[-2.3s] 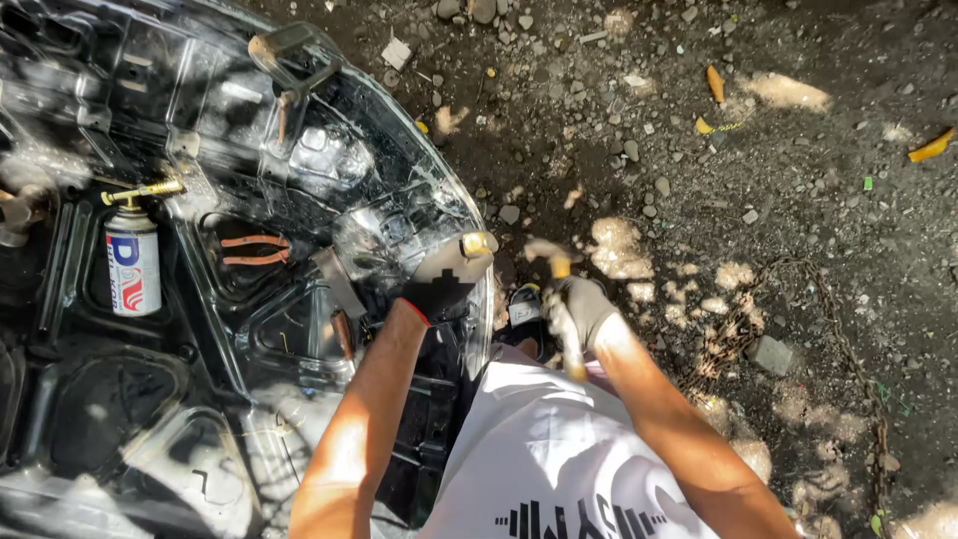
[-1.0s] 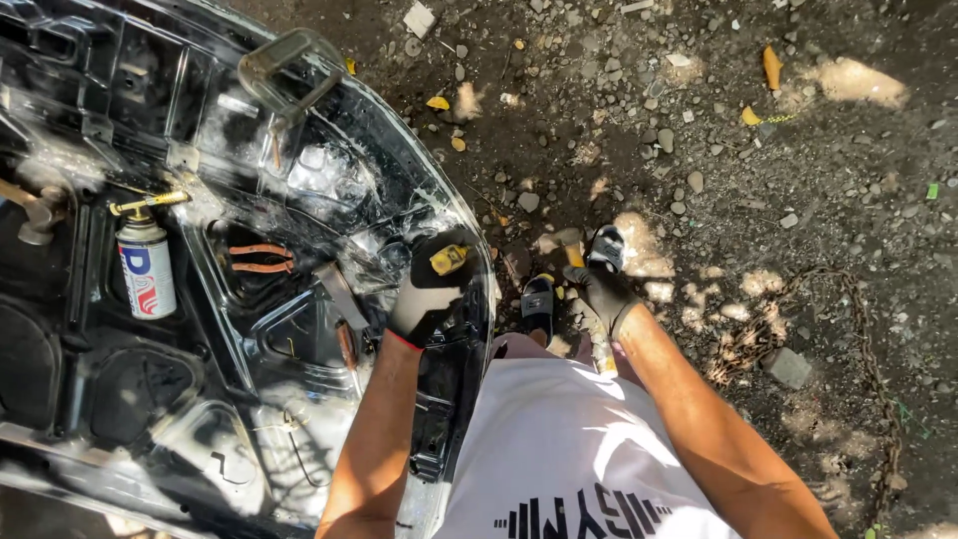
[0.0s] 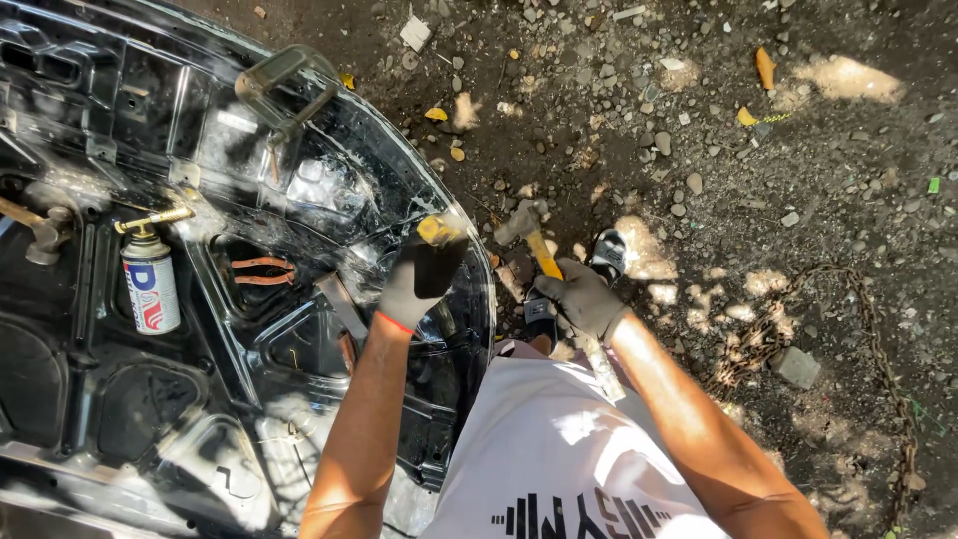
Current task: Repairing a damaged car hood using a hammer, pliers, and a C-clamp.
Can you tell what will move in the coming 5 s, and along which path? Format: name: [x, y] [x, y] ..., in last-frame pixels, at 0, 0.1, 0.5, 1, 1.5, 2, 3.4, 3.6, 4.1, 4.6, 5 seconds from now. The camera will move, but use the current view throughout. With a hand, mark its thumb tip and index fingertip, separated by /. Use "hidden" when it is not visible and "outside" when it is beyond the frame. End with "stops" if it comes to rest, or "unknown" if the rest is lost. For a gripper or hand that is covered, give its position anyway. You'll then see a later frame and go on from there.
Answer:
ball-peen hammer with yellow handle: [549, 268] [548, 271] [581, 332] [500, 302] [559, 283] [550, 296] [539, 292] [536, 293] [529, 291] [506, 295] [492, 355]
yellow-handled screwdriver: [436, 229] [439, 229] [458, 247] [465, 250] [442, 211] [444, 219] [396, 223] [413, 223] [424, 229] [429, 242] [434, 243]
left hand: [463, 245]/[462, 229] [463, 247]/[462, 228] [467, 255]/[469, 238] [469, 242]/[473, 226] [457, 240]/[458, 237] [458, 243]/[456, 239] [420, 245]/[431, 240] [427, 238]/[434, 232] [439, 246]/[439, 244] [448, 255]/[453, 239] [469, 247]/[477, 236]
right hand: [537, 277]/[542, 278] [537, 280]/[548, 287] [564, 384]/[562, 384] [517, 328]/[534, 327] [575, 340]/[576, 327] [559, 339]/[570, 337] [550, 330]/[556, 332] [552, 339]/[542, 327] [551, 343]/[546, 335] [516, 328]/[533, 332] [494, 368]/[491, 371]

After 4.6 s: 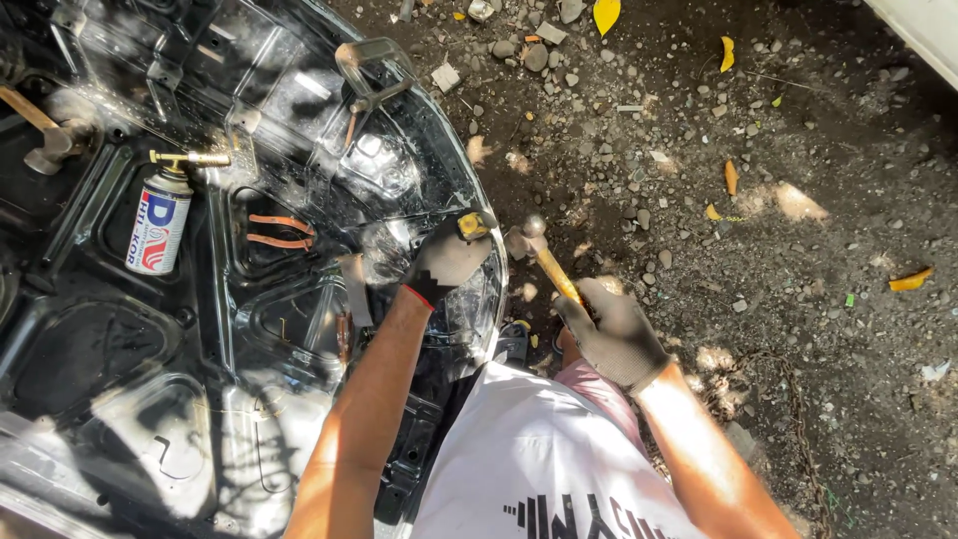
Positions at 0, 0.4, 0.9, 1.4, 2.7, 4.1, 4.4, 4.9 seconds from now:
ball-peen hammer with yellow handle: [554, 273] [567, 297] [579, 254] [564, 298] [546, 297] [578, 297] [614, 335] [626, 313]
yellow-handled screwdriver: [472, 226] [474, 230] [477, 234] [484, 232] [480, 228] [482, 242] [474, 289] [432, 314]
left hand: [487, 242]/[494, 229] [503, 241]/[512, 233] [492, 242]/[494, 232] [492, 237]/[501, 236] [493, 242]/[496, 221] [494, 248]/[498, 237] [497, 278]/[490, 261] [453, 308]/[442, 288]
right hand: [560, 302]/[571, 311] [569, 307]/[562, 312] [584, 267]/[572, 276] [564, 302]/[556, 310] [547, 320]/[555, 325] [571, 300]/[581, 322] [602, 319]/[596, 342] [599, 285]/[601, 301]

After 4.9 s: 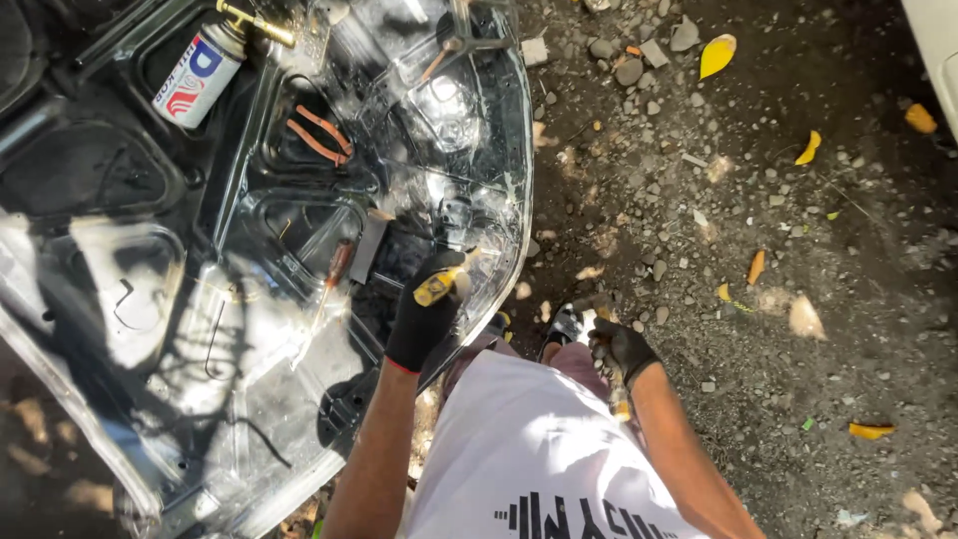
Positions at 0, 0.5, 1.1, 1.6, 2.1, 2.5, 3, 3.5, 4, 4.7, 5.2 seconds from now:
ball-peen hammer with yellow handle: [611, 356] [626, 316] [547, 302] [563, 271] [552, 225] [609, 192] [599, 207] [588, 219] [541, 220] [586, 295] [562, 264]
yellow-handled screwdriver: [439, 284] [419, 272] [445, 207] [449, 205] [461, 217] [460, 213] [467, 209] [462, 207] stops
left hand: [460, 287]/[458, 264] [444, 294]/[447, 283] [457, 222]/[442, 207] [467, 222]/[457, 220] [442, 221]/[473, 230] [477, 230]/[472, 235] [482, 226]/[477, 216] [477, 226]/[457, 227] [478, 225]/[452, 223] [468, 236]/[471, 232] [470, 236]/[470, 238]
right hand: [597, 320]/[593, 335] [612, 317]/[615, 331] [544, 319]/[553, 321] [562, 284]/[562, 283] [542, 231]/[549, 235] [593, 213]/[592, 213] [553, 230]/[545, 232] [566, 233]/[564, 248] [536, 231]/[543, 229] [579, 303]/[574, 317] [556, 274]/[555, 285]

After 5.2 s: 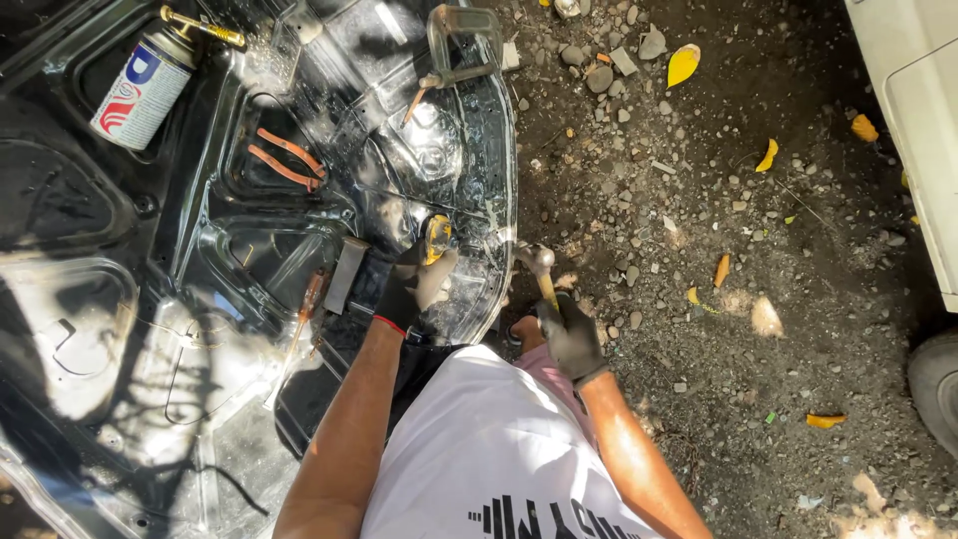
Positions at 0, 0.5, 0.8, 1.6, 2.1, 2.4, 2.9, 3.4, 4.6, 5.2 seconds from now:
ball-peen hammer with yellow handle: [548, 293] [595, 283] [555, 278] [557, 237] [554, 222] [604, 244] [595, 243] [607, 280] [554, 225] [537, 220]
yellow-handled screwdriver: [436, 238] [439, 244] [435, 242] [442, 242] [441, 240] [442, 240] [444, 241] [445, 182] [469, 191] [464, 183]
left hand: [452, 267]/[452, 267] [457, 266]/[452, 256] [447, 265]/[439, 264] [461, 259]/[435, 258] [460, 257]/[434, 249] [463, 256]/[440, 262] [460, 258]/[435, 248] [480, 190]/[478, 177] [451, 187]/[478, 178] [491, 188]/[506, 181]
right hand: [543, 305]/[540, 314] [598, 261]/[582, 267] [553, 275]/[545, 293] [544, 254]/[548, 252] [552, 245]/[546, 241] [599, 225]/[592, 233] [588, 229]/[581, 240] [598, 266]/[593, 282] [559, 260]/[558, 258] [551, 253]/[546, 229]

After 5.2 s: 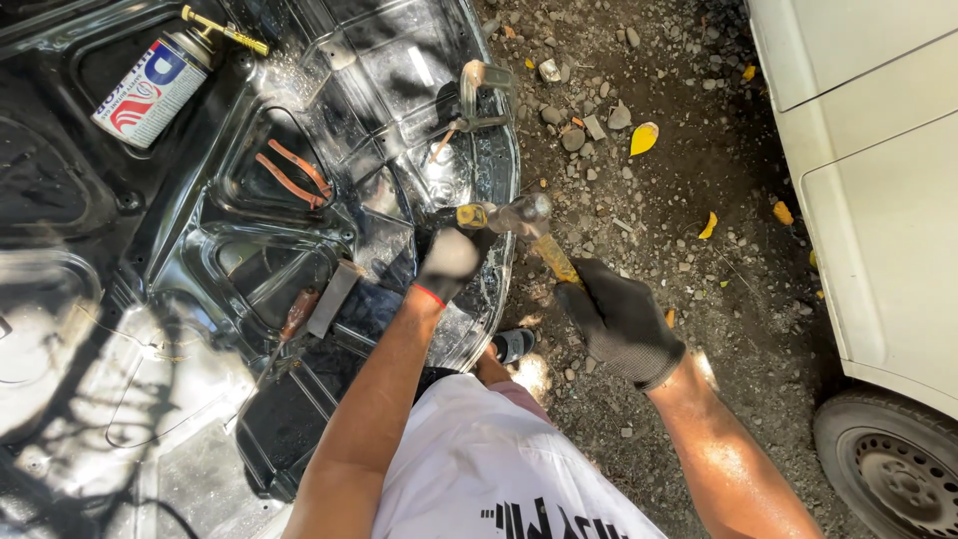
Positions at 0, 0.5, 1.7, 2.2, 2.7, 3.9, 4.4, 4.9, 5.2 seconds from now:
ball-peen hammer with yellow handle: [555, 259] [587, 248] [566, 257] [585, 272] [584, 267] [582, 256] [774, 304] [606, 259] [595, 273]
yellow-handled screwdriver: [472, 217] [493, 213] [486, 219] [495, 221] [505, 222] [490, 206] [522, 214] [503, 214] [492, 207]
left hand: [497, 225]/[510, 220] [510, 226]/[506, 219] [503, 234]/[509, 220] [516, 247]/[517, 227] [521, 218]/[512, 207] [512, 217]/[503, 213] [524, 233]/[514, 216] [517, 230]/[502, 219] [512, 222]/[501, 220]
right hand: [567, 290]/[561, 268] [594, 289]/[590, 266] [576, 288]/[574, 268] [599, 310]/[589, 301] [590, 323]/[590, 272] [583, 281]/[576, 286] [687, 314]/[667, 295] [610, 289]/[608, 285] [595, 278]/[579, 283]

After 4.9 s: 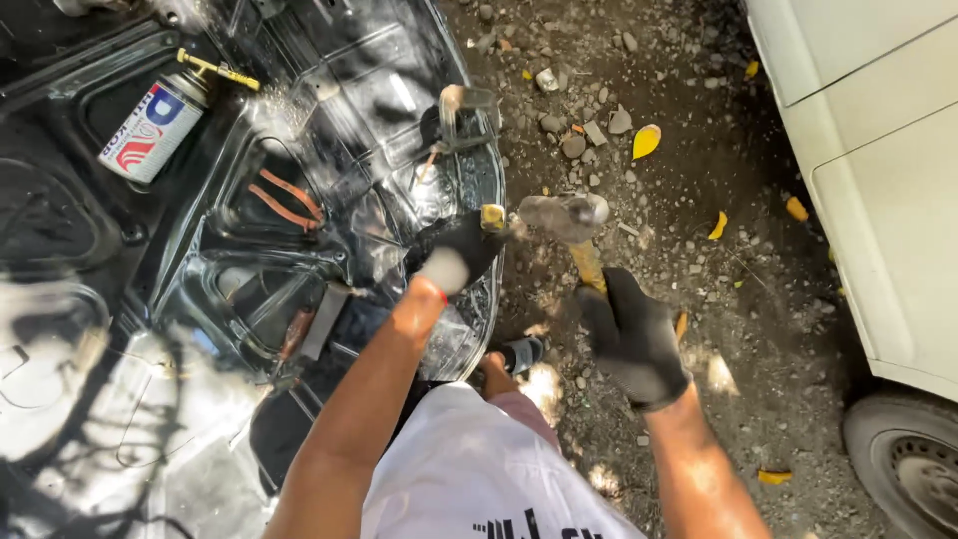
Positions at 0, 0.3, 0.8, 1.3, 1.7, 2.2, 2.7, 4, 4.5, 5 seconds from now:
ball-peen hammer with yellow handle: [587, 262] [587, 273] [563, 274] [547, 267] [591, 318] [624, 232] [579, 119] [397, 139] [411, 142] [403, 135]
yellow-handled screwdriver: [493, 219] [478, 214] [475, 211] [468, 208] [409, 217] [417, 267] [420, 251] [441, 190] [434, 198] [437, 207]
left hand: [507, 235]/[493, 224] [499, 228]/[489, 226] [501, 225]/[496, 215] [498, 222]/[491, 217] [431, 226]/[439, 217] [459, 259]/[449, 255] [455, 249]/[424, 238] [449, 181]/[433, 197] [436, 187]/[432, 209] [439, 193]/[427, 216]
right hand: [592, 293]/[592, 288] [587, 279]/[572, 285] [560, 274]/[554, 282] [550, 264]/[547, 272] [591, 295]/[587, 308] [617, 228]/[616, 245] [609, 142]/[573, 137] [429, 113]/[415, 140] [443, 111]/[424, 145] [435, 104]/[414, 134]

